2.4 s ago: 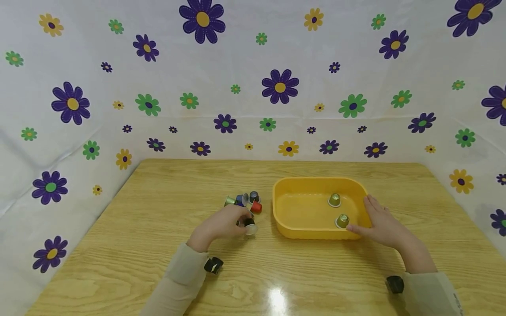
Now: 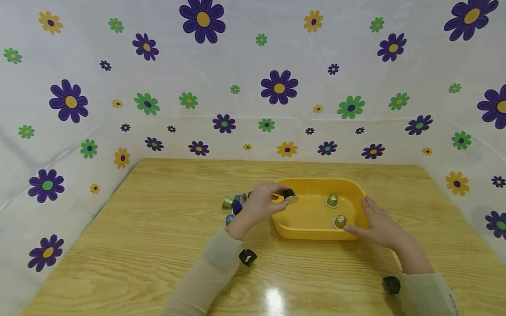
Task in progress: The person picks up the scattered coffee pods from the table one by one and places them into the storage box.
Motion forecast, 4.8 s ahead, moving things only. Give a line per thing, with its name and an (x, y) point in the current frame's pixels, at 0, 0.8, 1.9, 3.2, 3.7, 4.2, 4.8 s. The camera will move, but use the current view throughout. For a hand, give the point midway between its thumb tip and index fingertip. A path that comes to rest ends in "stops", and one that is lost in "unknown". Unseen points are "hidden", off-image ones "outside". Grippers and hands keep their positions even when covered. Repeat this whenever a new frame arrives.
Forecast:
black coffee pod: (289, 195) (312, 204) (321, 213) (317, 220) stops
left hand: (279, 195) (300, 203) (309, 212) (306, 219) (306, 218) (308, 216) (308, 215)

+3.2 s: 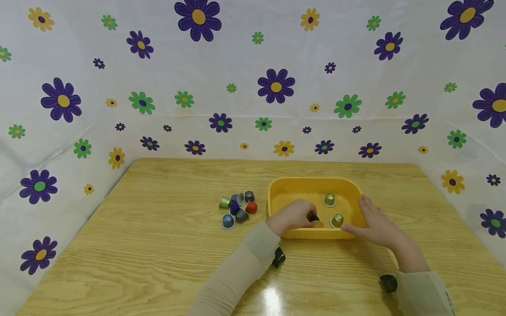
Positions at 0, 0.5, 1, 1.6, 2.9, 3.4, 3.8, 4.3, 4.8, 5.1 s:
left hand: (303, 218) (303, 218) (305, 216) (305, 214) (263, 198) (239, 202) (233, 205) (229, 211) (228, 215) (225, 216)

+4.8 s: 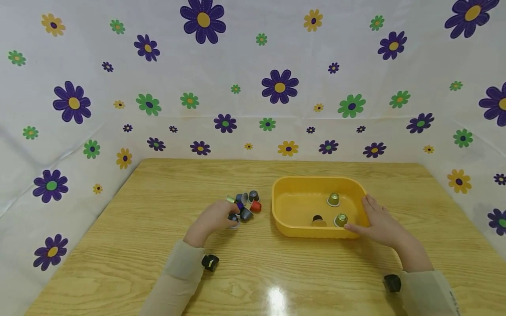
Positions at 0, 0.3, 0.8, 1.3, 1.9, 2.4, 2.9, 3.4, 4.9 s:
light blue coffee pod: (234, 220) (234, 220) (233, 223) (232, 223) (234, 220) (235, 209) (239, 203) (254, 199) (293, 206)
left hand: (232, 214) (229, 215) (228, 217) (227, 217) (229, 213) (232, 206) (237, 199) (250, 195) (285, 202)

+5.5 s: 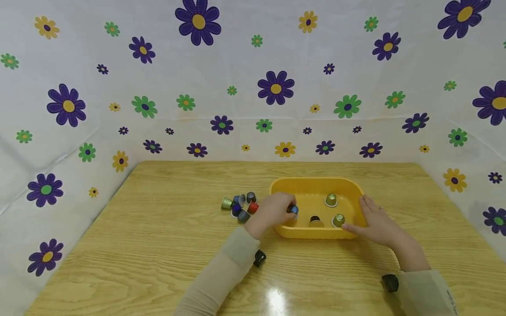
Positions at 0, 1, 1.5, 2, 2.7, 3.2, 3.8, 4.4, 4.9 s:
light blue coffee pod: (293, 211) (293, 218) stops
left hand: (285, 209) (284, 216) (283, 215) (284, 213) (277, 198) (253, 193) (225, 193) (222, 193) (221, 197)

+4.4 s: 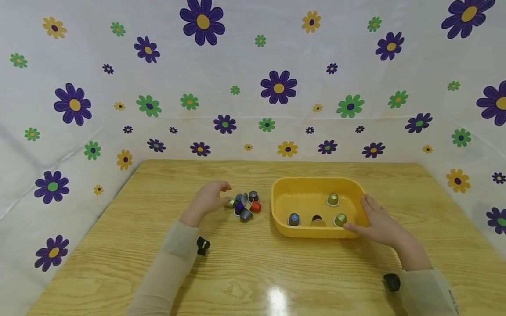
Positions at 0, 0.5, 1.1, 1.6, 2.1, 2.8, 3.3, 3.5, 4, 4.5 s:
light green coffee pod: (230, 204) (230, 204) (229, 202) (229, 203) (229, 198) (239, 188) (251, 188) (259, 187) (275, 189) (288, 192)
left hand: (225, 192) (224, 195) (223, 198) (222, 198) (223, 195) (231, 188) (242, 186) (249, 186) (264, 187) (276, 191)

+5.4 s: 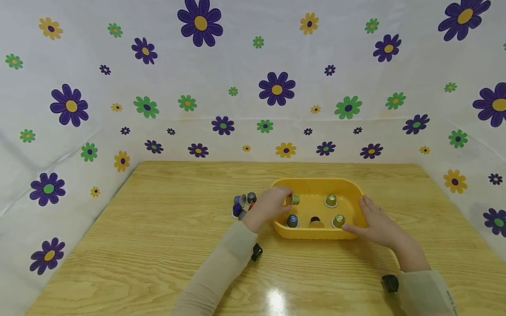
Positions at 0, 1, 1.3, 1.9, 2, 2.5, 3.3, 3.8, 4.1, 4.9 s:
light green coffee pod: (294, 200) (292, 208) stops
left hand: (282, 199) (279, 205) (278, 207) (277, 208) (277, 207) (277, 208) (280, 205) (281, 199) (276, 193) (266, 193)

